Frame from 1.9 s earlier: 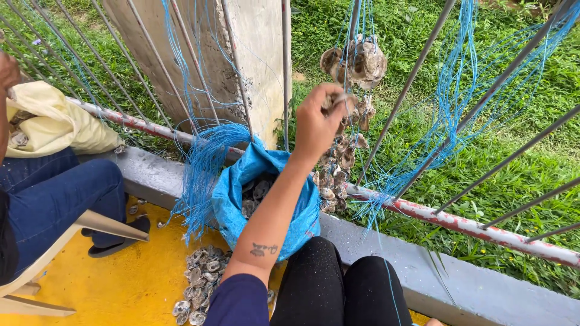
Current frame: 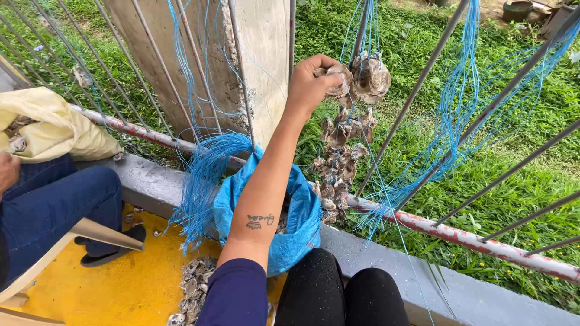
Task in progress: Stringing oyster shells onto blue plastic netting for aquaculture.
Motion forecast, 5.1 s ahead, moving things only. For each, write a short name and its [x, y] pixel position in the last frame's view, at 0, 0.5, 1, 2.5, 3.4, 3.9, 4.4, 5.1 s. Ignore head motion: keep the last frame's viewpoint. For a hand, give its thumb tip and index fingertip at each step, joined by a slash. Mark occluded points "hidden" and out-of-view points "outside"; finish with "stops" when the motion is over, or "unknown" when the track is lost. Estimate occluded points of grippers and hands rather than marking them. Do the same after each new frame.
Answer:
large oyster shell: [337, 81] [342, 78] [343, 75] [342, 67] [347, 75] stops
blue plastic string: hidden hidden [384, 247] [346, 114] [350, 152] [355, 168] [347, 180] [341, 196]
left hand: [340, 77]/[340, 69] [344, 73]/[343, 69] [345, 69]/[344, 66] [346, 63]/[343, 57] [352, 71]/[351, 69] stops

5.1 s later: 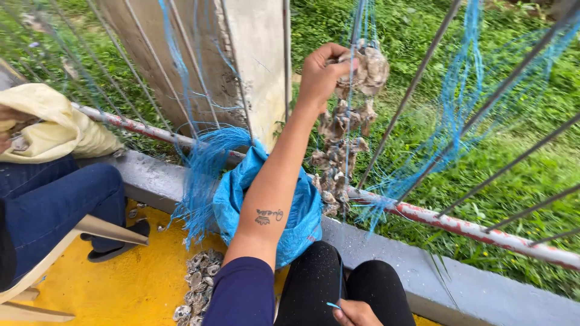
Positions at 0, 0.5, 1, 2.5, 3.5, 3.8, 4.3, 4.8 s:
small pale oyster shell: hidden hidden hidden hidden [269, 183] [288, 160] [322, 156] [341, 163]
blue plastic string: [345, 190] [351, 188] [358, 222] [367, 217] [368, 206] [357, 204] [354, 215] [352, 208]
left hand: [357, 63]/[353, 62] [360, 72]/[358, 69] [296, 108]/[285, 81] [275, 209]/[273, 203] [264, 182]/[264, 171] [279, 169]/[283, 157] [312, 173]/[316, 164] [329, 179]/[332, 166]
right hand: [335, 308]/[340, 314] [337, 295]/[337, 300] [381, 297]/[375, 289] [375, 306]/[370, 303] [387, 283]/[382, 278] [376, 235]/[373, 230] [350, 175]/[351, 172] [361, 168]/[363, 167]

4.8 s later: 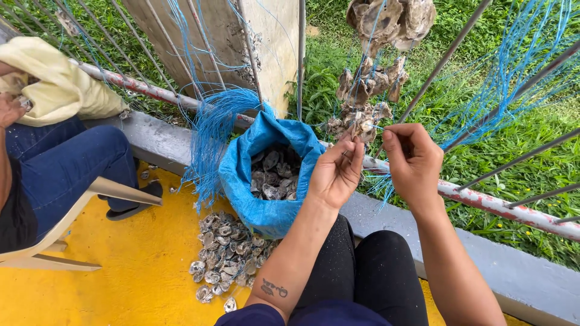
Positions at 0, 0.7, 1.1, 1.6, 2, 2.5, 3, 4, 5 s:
small pale oyster shell: [363, 127] [376, 138] [370, 152] [377, 168] [367, 165] [356, 142] [360, 95] [358, 102] [355, 95]
blue plastic string: [373, 177] [370, 177] [372, 173] [377, 182] [384, 198] [365, 197] [365, 195] [354, 214] [363, 122]
left hand: [349, 144]/[353, 130] [364, 151]/[360, 134] [381, 169]/[374, 138] [383, 177]/[379, 162] [375, 169]/[369, 159] [359, 147]/[356, 132] [371, 102]/[366, 87] [367, 101]/[363, 92] [366, 101]/[362, 89]
right hand: [387, 132]/[390, 132] [376, 153]/[398, 122] [377, 156]/[375, 153] [381, 194]/[379, 187] [401, 264]/[399, 260] [397, 293]/[388, 293] [385, 297]/[379, 301] [429, 201]/[426, 194] [395, 70]/[376, 58]

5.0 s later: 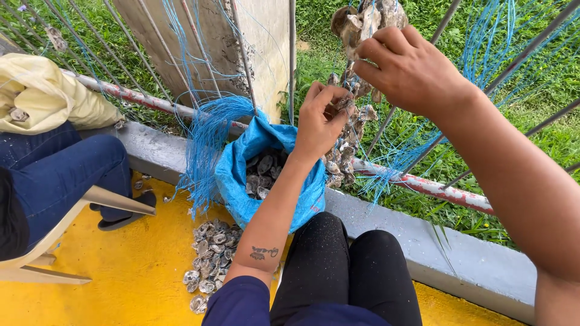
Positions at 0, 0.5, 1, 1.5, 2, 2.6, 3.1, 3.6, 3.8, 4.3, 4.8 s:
small pale oyster shell: [343, 102] [348, 103] [344, 106] [345, 109] [353, 104] [361, 96] [371, 110] [372, 114] [372, 117] [348, 103] [348, 103]
blue plastic string: [350, 127] [353, 126] [351, 120] [349, 146] [366, 183] [357, 194] [359, 194] [357, 194] [356, 193] [334, 201] [342, 202]
left hand: [352, 108]/[349, 96] [359, 111]/[357, 97] [355, 112]/[353, 98] [353, 111]/[349, 98] [358, 110]/[354, 97] [362, 101]/[360, 90] [371, 112]/[370, 98] [370, 115]/[367, 104] [370, 117]/[367, 107] [343, 123]/[333, 89] [268, 156]/[264, 149]
right hand: [378, 79]/[360, 68] [384, 85]/[363, 77] [377, 90]/[349, 80] [374, 201]/[343, 185] [358, 281]/[358, 269] [363, 303]/[359, 306] [346, 295]/[344, 295] [340, 287]/[340, 288] [339, 298]/[338, 298] [371, 285]/[359, 272] [393, 269]/[387, 262]

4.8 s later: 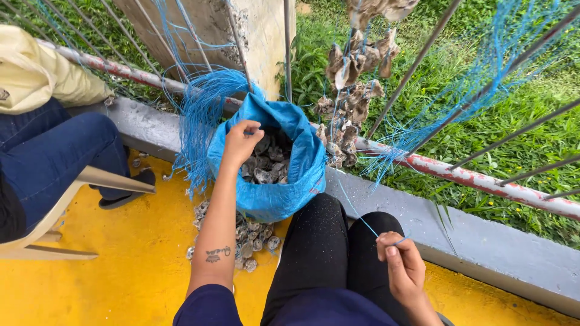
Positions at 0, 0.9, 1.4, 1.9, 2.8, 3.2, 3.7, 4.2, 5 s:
small rough oyster shell: hidden hidden [270, 142] [294, 133] [313, 136] [306, 133] [300, 132] [315, 137] [333, 151]
blue plastic string: [339, 181] [357, 178] [363, 173] [342, 154] [322, 122] [318, 116] [308, 101] [299, 104] [286, 118]
left hand: [263, 134]/[259, 126] [263, 161]/[258, 154] [269, 143]/[263, 134] [288, 140]/[282, 130] [310, 151]/[300, 138] [301, 150]/[293, 140] [295, 149]/[284, 140] [310, 155]/[301, 144] [323, 161]/[323, 158]
right hand: [390, 249]/[384, 242] [391, 256]/[384, 252] [398, 238]/[392, 230] [368, 177]/[366, 170] [337, 152]/[335, 145] [340, 151]/[339, 146] [344, 151]/[343, 145] [339, 152]/[338, 147] [352, 154]/[350, 137]

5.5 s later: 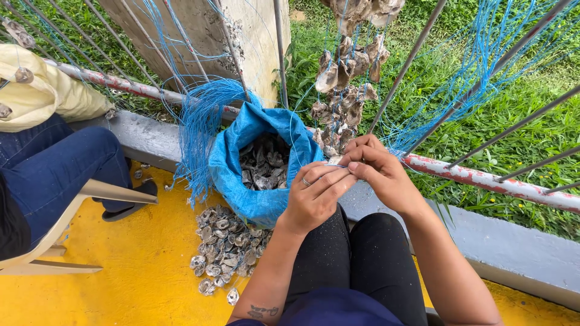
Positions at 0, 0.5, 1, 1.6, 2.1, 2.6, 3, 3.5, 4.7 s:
small rough oyster shell: [339, 163] [345, 164] [353, 168] [353, 179] [341, 166] [348, 146] [345, 131] [339, 124] [330, 150]
blue plastic string: [295, 140] [297, 140] [297, 138] [303, 148] [358, 187] [362, 181] [363, 177] [361, 169] [342, 189]
left hand: [344, 180]/[354, 176] [356, 190]/[360, 178] [347, 182]/[342, 161] [355, 188]/[356, 170] [345, 173]/[345, 160] [348, 148]/[342, 133] [348, 134]/[343, 123] [347, 125]/[341, 118] [338, 150]/[333, 146]
right hand: [353, 167]/[344, 165] [363, 166]/[351, 162] [361, 165]/[360, 161] [355, 198]/[356, 194] [389, 241]/[390, 241] [391, 269]/[394, 267] [389, 271]/[392, 267] [387, 257]/[390, 254] [407, 194]/[406, 186]

